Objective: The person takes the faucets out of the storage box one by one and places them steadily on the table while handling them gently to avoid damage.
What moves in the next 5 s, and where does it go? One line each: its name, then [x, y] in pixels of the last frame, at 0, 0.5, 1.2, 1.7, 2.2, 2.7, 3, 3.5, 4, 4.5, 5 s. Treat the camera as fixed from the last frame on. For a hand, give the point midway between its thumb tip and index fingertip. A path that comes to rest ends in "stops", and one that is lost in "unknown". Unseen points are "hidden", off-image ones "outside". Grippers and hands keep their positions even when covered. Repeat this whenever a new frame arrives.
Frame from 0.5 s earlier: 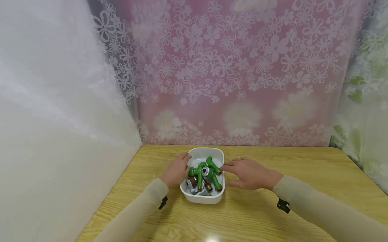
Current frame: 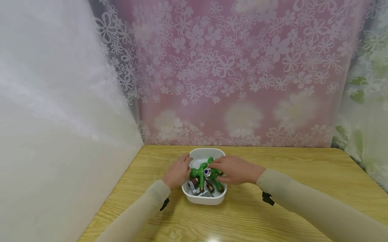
green faucet: [213, 177] [213, 178] [213, 179] [213, 174] [213, 171] [225, 164] [232, 165] [239, 167] [241, 171] [240, 172] [238, 172]
right hand: [216, 173] [211, 174] [209, 174] [210, 169] [210, 165] [220, 159] [226, 160] [233, 163] [236, 167] [233, 168] [234, 170]

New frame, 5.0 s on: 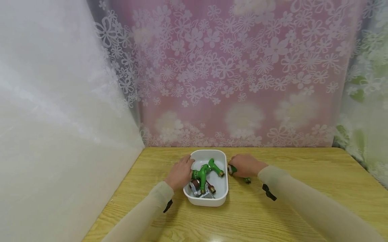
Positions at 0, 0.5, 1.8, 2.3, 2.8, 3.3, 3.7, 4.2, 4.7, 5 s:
right hand: [235, 171] [238, 168] [235, 166] [223, 163] [209, 164] [204, 171] [205, 175] [204, 177] [207, 176] [207, 176]

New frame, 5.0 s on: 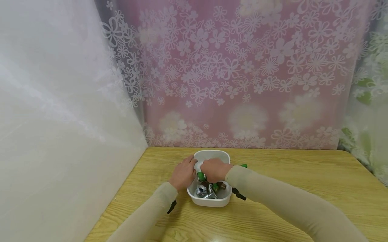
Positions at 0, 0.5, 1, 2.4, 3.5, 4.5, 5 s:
green faucet: [209, 178] [210, 177] [212, 174] [242, 160] [259, 169] [260, 172] [260, 172]
right hand: [211, 177] [211, 175] [213, 171] [241, 158] [258, 170] stops

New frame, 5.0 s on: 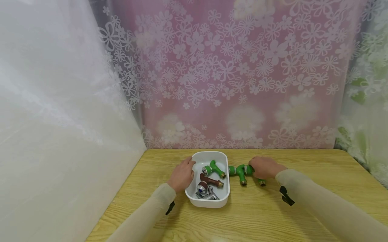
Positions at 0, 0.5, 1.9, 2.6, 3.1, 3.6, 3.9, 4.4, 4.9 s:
right hand: [256, 172] [256, 172] [227, 169] [212, 176] [211, 181] [206, 187] [210, 188] [211, 186] [209, 182]

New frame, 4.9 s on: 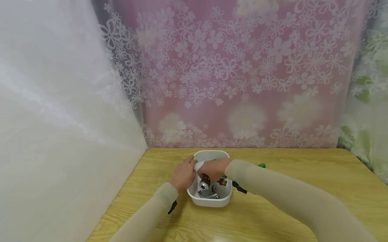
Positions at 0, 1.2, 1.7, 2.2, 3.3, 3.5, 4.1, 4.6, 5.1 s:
brown faucet: [209, 180] [226, 173] [240, 172] [256, 171] [277, 171] [278, 170] stops
right hand: [212, 181] [227, 175] [240, 173] [256, 173] [275, 171] [277, 171] stops

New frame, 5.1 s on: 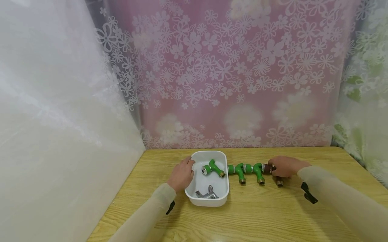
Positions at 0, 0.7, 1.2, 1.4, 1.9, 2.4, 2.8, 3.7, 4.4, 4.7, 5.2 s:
right hand: [274, 172] [271, 167] [253, 164] [243, 162] [222, 162] [213, 163] [210, 164] [212, 171] stops

